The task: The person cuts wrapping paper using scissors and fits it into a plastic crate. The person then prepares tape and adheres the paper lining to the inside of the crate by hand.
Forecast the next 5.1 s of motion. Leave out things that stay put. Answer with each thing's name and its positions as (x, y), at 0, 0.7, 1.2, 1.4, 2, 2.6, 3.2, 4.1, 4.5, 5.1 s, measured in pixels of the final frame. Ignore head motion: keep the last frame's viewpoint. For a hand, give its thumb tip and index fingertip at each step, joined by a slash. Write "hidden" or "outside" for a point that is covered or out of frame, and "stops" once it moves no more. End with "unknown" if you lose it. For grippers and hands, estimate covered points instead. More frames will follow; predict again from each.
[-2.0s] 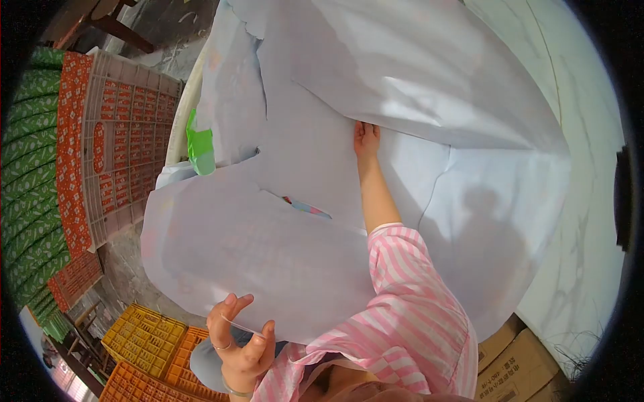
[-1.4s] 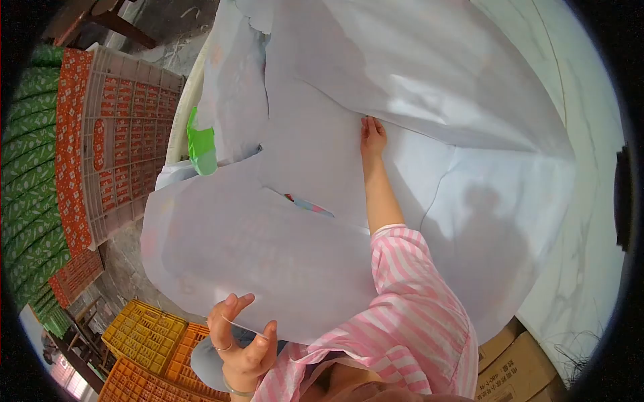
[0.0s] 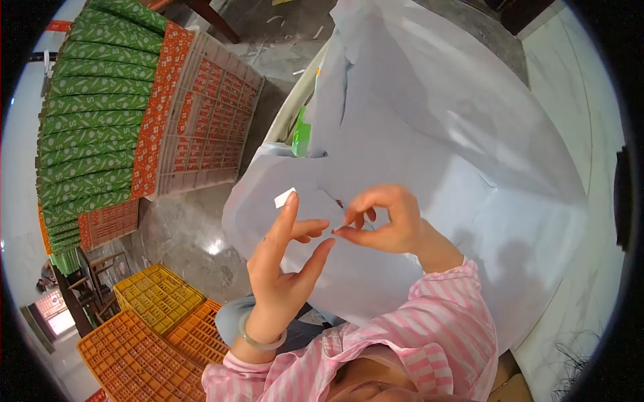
large white-backed wrapping paper sheet: (463, 100) (463, 100) (463, 100) (463, 100) (473, 108) (468, 112) (467, 113) (465, 111) stops
small strip of white tape: (333, 231) (327, 237) (347, 210) (405, 139) (426, 143) hidden hidden hidden hidden hidden
small strip of white tape: (285, 197) (260, 196) (270, 196) (253, 211) (258, 224) (268, 221) (263, 219) (259, 217) stops
left hand: (325, 243)/(292, 191) (317, 238)/(256, 190) (332, 244)/(263, 190) (322, 256)/(243, 206) (320, 268)/(244, 221) (324, 265)/(254, 218) (320, 261)/(248, 216) (313, 261)/(247, 215) unknown
right hand: (342, 231)/(356, 202) (342, 243)/(346, 223) (357, 210)/(356, 208) (405, 149)/(400, 145) (430, 143)/(426, 134) (422, 145)/(423, 140) (425, 151)/(423, 142) (425, 148)/(422, 145) (426, 145)/(427, 143) (418, 149)/(419, 143)

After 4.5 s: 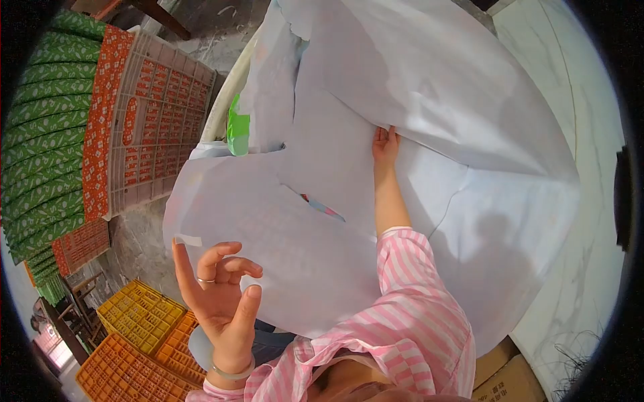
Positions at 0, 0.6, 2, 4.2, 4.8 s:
small strip of white tape: (188, 240) (187, 240) (189, 241) (185, 244) (249, 248)
right hand: (394, 126)/(395, 124) (385, 131)/(386, 125) (388, 134)/(386, 130) stops

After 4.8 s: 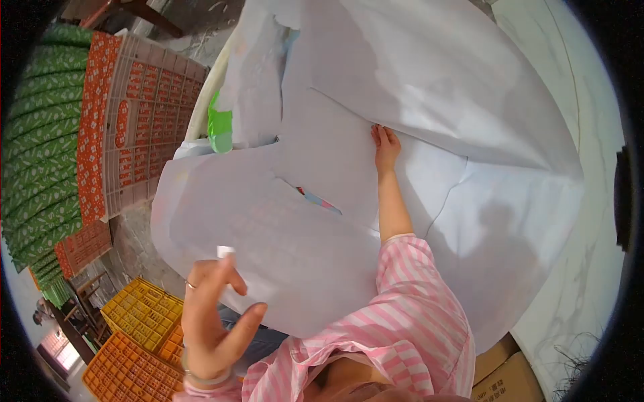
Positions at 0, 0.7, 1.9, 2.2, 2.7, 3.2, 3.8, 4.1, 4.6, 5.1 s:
large white-backed wrapping paper sheet: (433, 78) (426, 75) (414, 84) stops
left hand: (261, 307)/(213, 248) (372, 127)/(374, 98) (366, 127)/(337, 128) (369, 126)/(340, 128) (370, 126)/(340, 127) (369, 126)/(340, 128) (368, 126)/(337, 129) (368, 126)/(339, 127) (367, 128)/(340, 129) (369, 126)/(339, 124)

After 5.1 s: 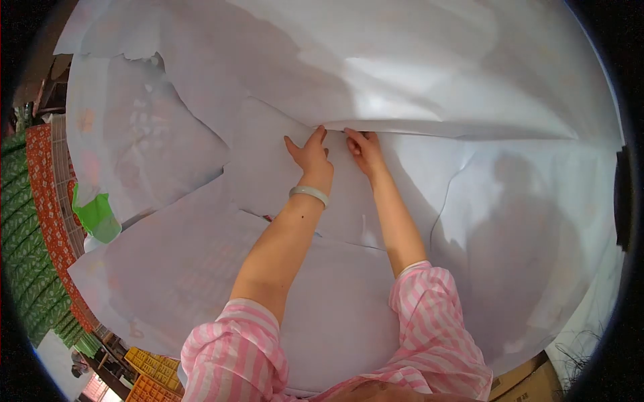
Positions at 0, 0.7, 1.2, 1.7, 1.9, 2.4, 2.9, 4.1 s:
large white-backed wrapping paper sheet: (370, 60) (374, 50) (383, 21) (376, 26) (379, 28) (406, 29) (403, 28) hidden
left hand: (323, 130)/(290, 137) (324, 124)/(288, 130) (324, 88)/(291, 76) (300, 74)/(273, 77) (296, 79)/(271, 84) (300, 93)/(272, 96) (290, 93)/(261, 90) unknown

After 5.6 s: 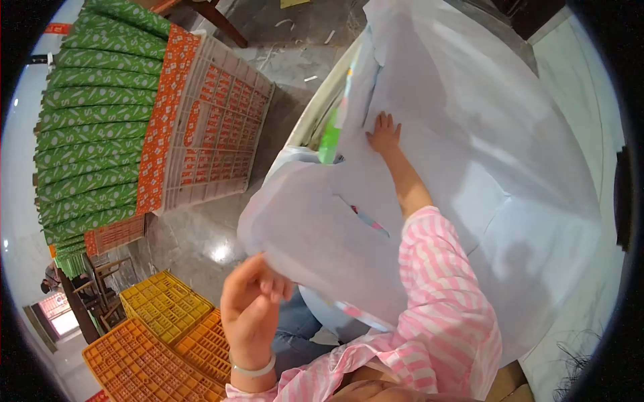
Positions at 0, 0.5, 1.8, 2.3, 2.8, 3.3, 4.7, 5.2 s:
small strip of white tape: hidden (297, 235) (335, 306) hidden hidden hidden hidden hidden
left hand: (263, 304)/(251, 246) (284, 272)/(290, 237) (341, 307)/(330, 319) (297, 330)/(268, 332) (265, 221)/(218, 181) (263, 227)/(218, 195) (249, 206)/(192, 180) (254, 218)/(196, 192)
right hand: (370, 131)/(379, 113) (313, 247)/(305, 239) (336, 305)/(330, 298) (369, 234)/(364, 228) (354, 164)/(362, 140) (348, 168)/(356, 146) (356, 151)/(360, 147) (360, 132)/(361, 131)

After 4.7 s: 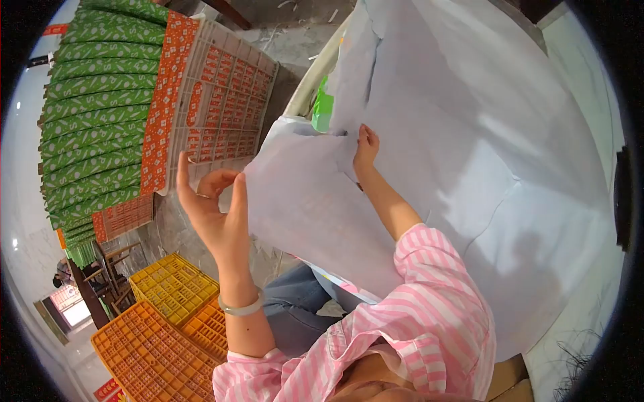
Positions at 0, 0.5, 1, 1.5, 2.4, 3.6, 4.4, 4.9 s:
left hand: (243, 177)/(187, 154) (247, 189)/(189, 164) (247, 191)/(180, 167) (246, 196)/(178, 172) (240, 195)/(173, 173) (238, 201)/(167, 183) unknown
right hand: (361, 127)/(365, 123) (366, 109)/(366, 108) (368, 102)/(376, 103) (367, 102)/(374, 100) (366, 106)/(377, 102) (369, 102)/(368, 106) stops

